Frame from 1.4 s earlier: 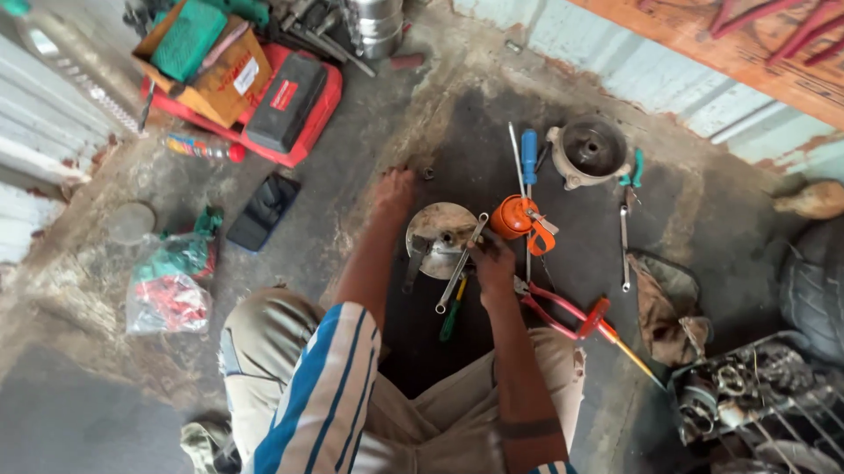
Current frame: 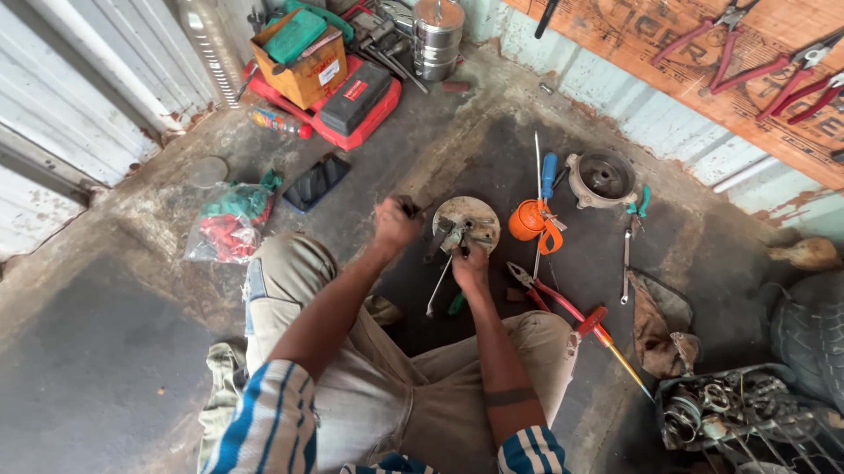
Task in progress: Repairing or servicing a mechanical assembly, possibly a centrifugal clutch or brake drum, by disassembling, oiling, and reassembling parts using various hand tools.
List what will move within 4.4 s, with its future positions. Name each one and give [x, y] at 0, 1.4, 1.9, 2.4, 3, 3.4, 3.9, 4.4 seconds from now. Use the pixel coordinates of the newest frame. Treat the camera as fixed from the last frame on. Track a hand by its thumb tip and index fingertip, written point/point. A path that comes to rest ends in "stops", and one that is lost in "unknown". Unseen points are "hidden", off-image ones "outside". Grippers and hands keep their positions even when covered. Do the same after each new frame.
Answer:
silver ring spanner: [443, 276] [440, 273] [483, 204] [479, 195] [493, 253] [443, 272] [437, 278] [489, 222]
left hand: [426, 213]/[413, 214] [433, 235]/[430, 228] [435, 238]/[430, 225] [434, 239]/[430, 224] [438, 239]/[435, 225] [435, 232]/[438, 227] stops
right hand: [453, 244]/[462, 230] [448, 241]/[454, 227] [451, 223]/[452, 234] [455, 213]/[463, 215] [462, 249]/[469, 243] [438, 249]/[445, 246] [439, 258]/[443, 253] [480, 219]/[477, 220]

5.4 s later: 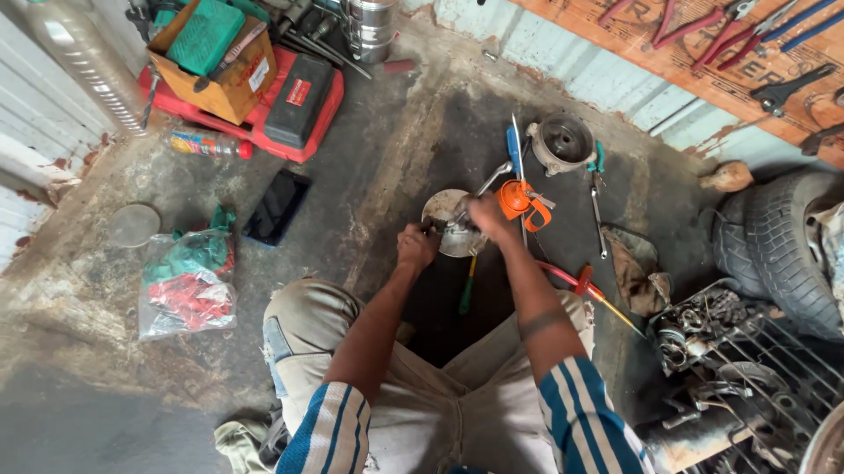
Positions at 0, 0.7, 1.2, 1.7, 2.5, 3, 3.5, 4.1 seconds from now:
silver ring spanner: [483, 190] [458, 273] [490, 200] [470, 263] [483, 195] [467, 272] [463, 276] [483, 186]
right hand: [466, 202]/[465, 210] [450, 263]/[456, 247] [474, 203]/[473, 218] [459, 252]/[459, 244] [469, 197]/[463, 209] [456, 258]/[459, 248] [452, 259]/[456, 247] [461, 202]/[481, 195]

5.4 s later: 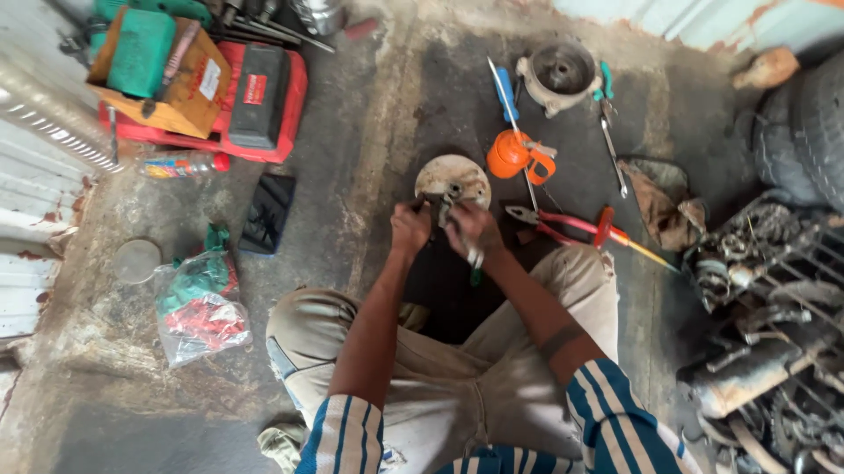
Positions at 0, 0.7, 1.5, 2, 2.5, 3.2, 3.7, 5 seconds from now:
silver ring spanner: [464, 240] [456, 246] [448, 253] [475, 158] [457, 241] [448, 252] [470, 165] [482, 159]
right hand: [447, 223]/[450, 213] [444, 231]/[444, 220] [441, 245]/[439, 226] [457, 167]/[455, 176] [442, 224]/[441, 214] [441, 241]/[441, 222] [450, 178]/[455, 165] [455, 171]/[459, 176]

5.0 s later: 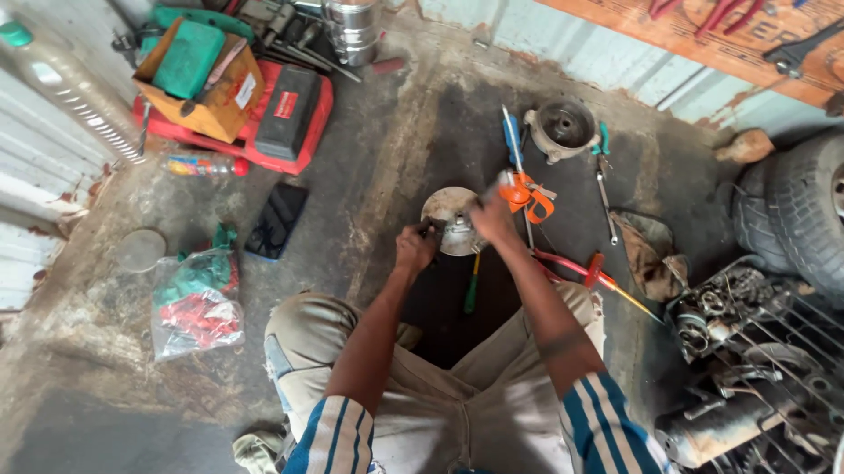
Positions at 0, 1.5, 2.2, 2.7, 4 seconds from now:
silver ring spanner: [491, 195] [488, 191] [450, 279] [481, 190] [487, 206]
left hand: [431, 227]/[427, 219] [431, 228]/[427, 220] [429, 234]/[426, 224] [428, 231]/[425, 221] [435, 249]/[420, 217]
right hand: [464, 204]/[467, 209] [476, 200]/[482, 203] [441, 265]/[442, 251] [467, 198]/[472, 196] [476, 212]/[472, 208]

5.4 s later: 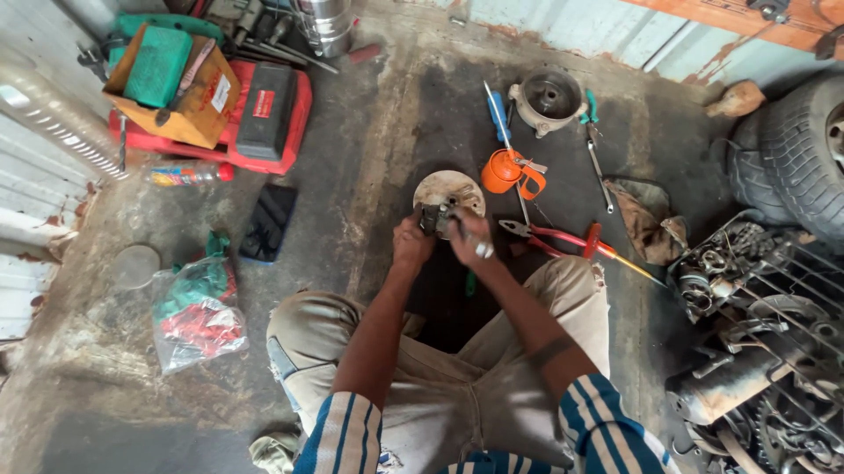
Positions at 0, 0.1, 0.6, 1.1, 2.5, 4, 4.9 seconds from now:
silver ring spanner: [468, 237] [463, 251] [466, 194] hidden hidden [465, 255] [460, 256]
round metal brake plate with lever: [448, 203] [452, 203] [447, 196] [451, 197] [459, 187] [456, 209] [457, 208]
right hand: [453, 220]/[455, 211] [449, 234]/[448, 224] [449, 193]/[451, 189] [694, 207]/[696, 187] [833, 246]/[809, 228] [457, 250]/[458, 229] [451, 250]/[453, 243]

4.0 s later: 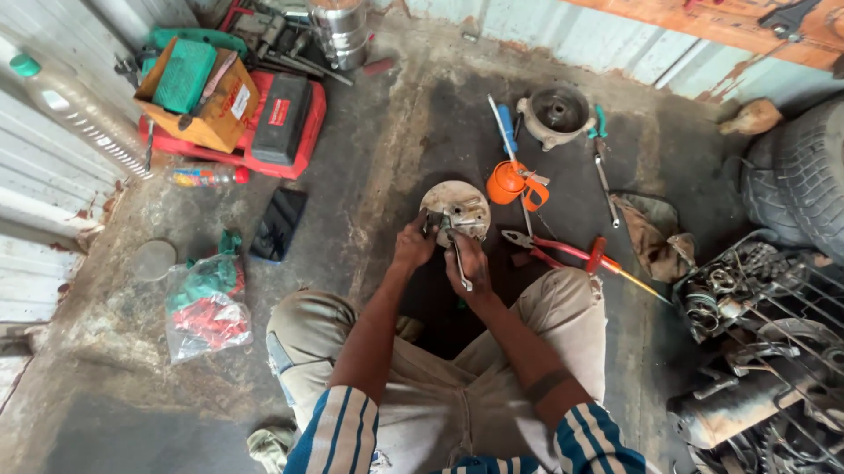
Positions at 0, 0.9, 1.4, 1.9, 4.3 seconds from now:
silver ring spanner: [458, 257] [452, 258] [453, 252] [472, 206] [458, 228]
left hand: [436, 228]/[424, 207] [444, 243]/[428, 207] [443, 237]/[428, 208] [444, 239]/[428, 208] [436, 236]/[433, 218]
right hand: [450, 251]/[451, 230] [444, 251]/[446, 245] [441, 247]/[446, 243] [464, 192]/[467, 203] [470, 215]/[471, 223]

